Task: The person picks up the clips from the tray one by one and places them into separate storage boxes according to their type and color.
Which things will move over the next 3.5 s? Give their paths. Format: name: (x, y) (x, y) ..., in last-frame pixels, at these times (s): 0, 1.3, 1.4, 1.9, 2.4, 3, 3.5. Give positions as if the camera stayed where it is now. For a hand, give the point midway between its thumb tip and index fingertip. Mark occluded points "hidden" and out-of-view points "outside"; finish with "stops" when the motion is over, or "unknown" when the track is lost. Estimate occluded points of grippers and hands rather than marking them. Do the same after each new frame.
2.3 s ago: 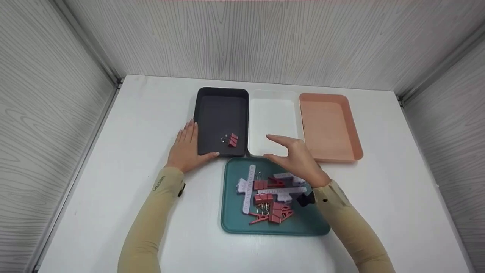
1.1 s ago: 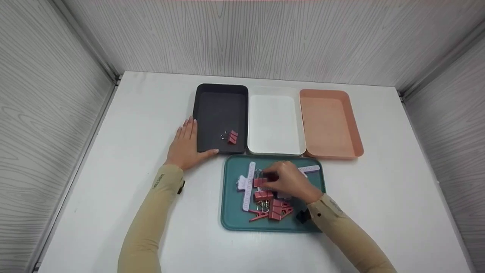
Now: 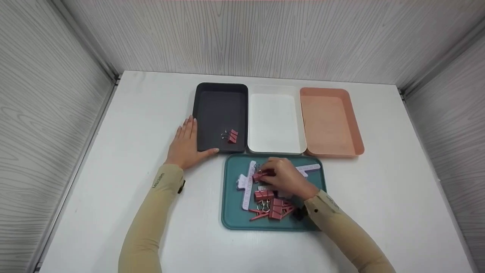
small red binder clip: (259, 176) (258, 151) (257, 149) (252, 135) (249, 128) (244, 128) (236, 118)
right hand: (256, 172) (254, 148) (254, 145) (249, 131) (246, 124) (242, 123) (234, 112)

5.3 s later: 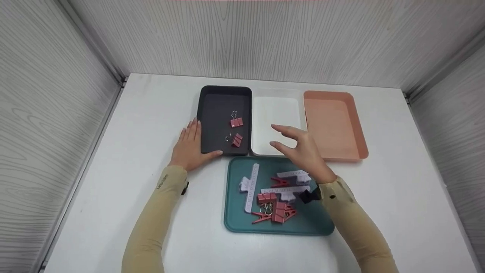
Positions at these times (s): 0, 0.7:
right hand: (268, 130) (269, 159)

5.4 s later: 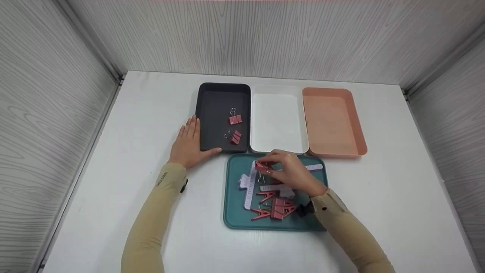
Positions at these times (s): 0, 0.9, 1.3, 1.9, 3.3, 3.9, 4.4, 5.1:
medium red binder clip: (263, 168) (248, 142) (235, 127) (225, 118) (222, 124) stops
right hand: (256, 164) (243, 137) (230, 121) (222, 112) (231, 106) (249, 114) (260, 119) (273, 134)

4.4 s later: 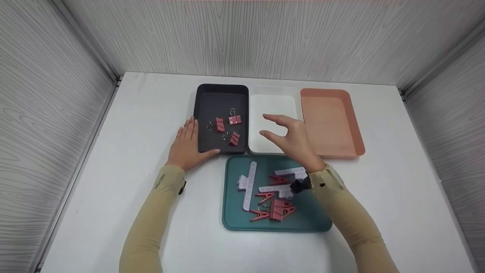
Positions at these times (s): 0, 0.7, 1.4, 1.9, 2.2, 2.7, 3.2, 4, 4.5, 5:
large red binder clip: (277, 210) (277, 210) (277, 210) (277, 210) (277, 210) (277, 209) (277, 209) (277, 205) (278, 199) (275, 190)
right hand: (259, 120) (272, 135) (278, 154) (273, 180) (272, 191) (271, 200) (269, 205) (270, 201) (272, 196) (271, 188)

